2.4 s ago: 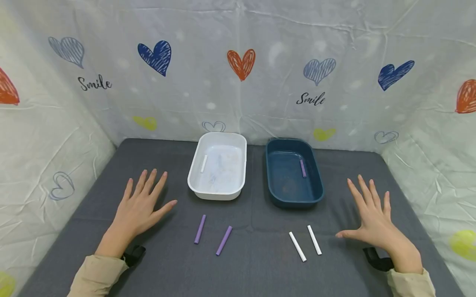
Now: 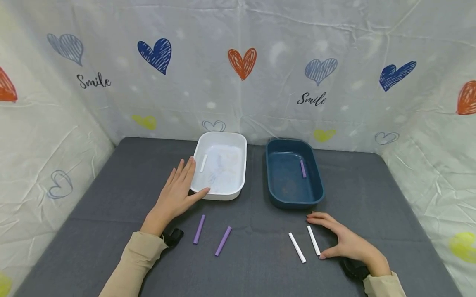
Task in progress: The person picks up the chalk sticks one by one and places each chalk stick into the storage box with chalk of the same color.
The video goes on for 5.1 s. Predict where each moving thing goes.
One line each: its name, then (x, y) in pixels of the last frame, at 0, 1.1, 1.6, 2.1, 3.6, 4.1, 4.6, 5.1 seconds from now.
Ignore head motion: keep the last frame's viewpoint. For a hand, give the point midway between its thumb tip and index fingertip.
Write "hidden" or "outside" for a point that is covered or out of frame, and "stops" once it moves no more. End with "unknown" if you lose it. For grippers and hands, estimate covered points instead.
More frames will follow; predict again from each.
white chalk stick: (314, 240) (314, 238) (312, 238) (304, 233) (269, 223) (257, 215) (248, 199) (235, 186)
right hand: (295, 233) (295, 234) (293, 233) (286, 229) (253, 220) (241, 212) (234, 197) (220, 184)

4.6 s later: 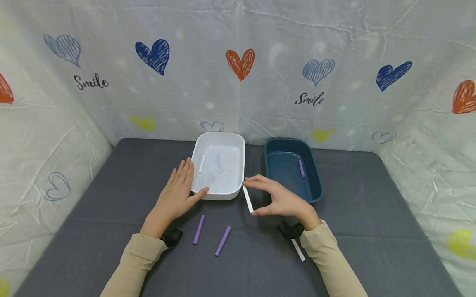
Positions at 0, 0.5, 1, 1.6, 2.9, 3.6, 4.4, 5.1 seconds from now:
white chalk stick: (248, 199) (234, 186) (226, 175) (223, 164) (218, 156) (218, 163) stops
right hand: (233, 197) (219, 184) (212, 174) (209, 163) (205, 154) (204, 164) (203, 166) (202, 162)

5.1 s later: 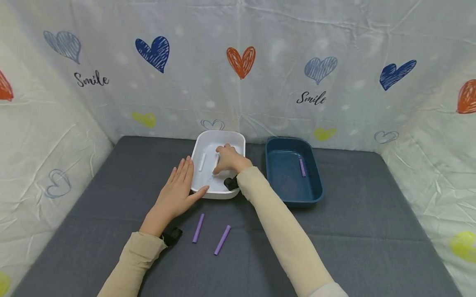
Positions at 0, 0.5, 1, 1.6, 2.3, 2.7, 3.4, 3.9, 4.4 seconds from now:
right hand: (202, 161) (205, 158) (205, 160) (208, 164) (233, 180) (252, 190) (280, 224) (283, 232) (278, 242)

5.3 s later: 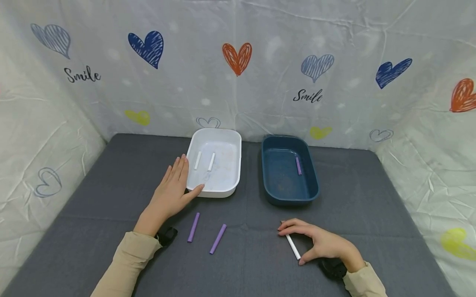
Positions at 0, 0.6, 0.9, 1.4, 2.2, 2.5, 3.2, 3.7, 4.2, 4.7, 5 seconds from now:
white chalk stick: (293, 246) (292, 245) (292, 244) (290, 242) (280, 238) (276, 234) (264, 216) (253, 202) (240, 184) (233, 168) (228, 162)
right hand: (273, 244) (273, 241) (272, 240) (271, 238) (262, 233) (259, 230) (247, 213) (236, 199) (225, 182) (218, 167) (212, 161)

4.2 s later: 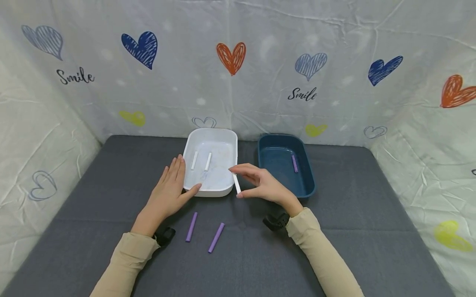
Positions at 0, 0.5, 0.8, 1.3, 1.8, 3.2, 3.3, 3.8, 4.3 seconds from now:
white chalk stick: (237, 183) (229, 167) (224, 161) (220, 159) (221, 155) hidden hidden hidden hidden
right hand: (221, 181) (214, 166) (208, 161) (204, 157) (204, 154) (208, 161) stops

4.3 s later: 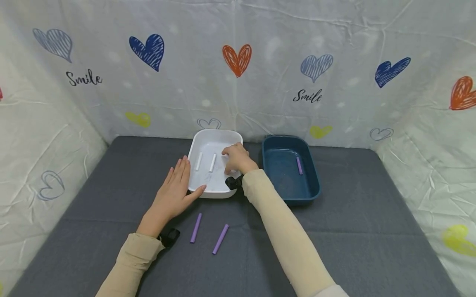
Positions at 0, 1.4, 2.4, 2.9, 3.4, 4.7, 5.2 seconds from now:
right hand: (210, 162) (216, 150) (254, 166) (288, 175) (291, 183) stops

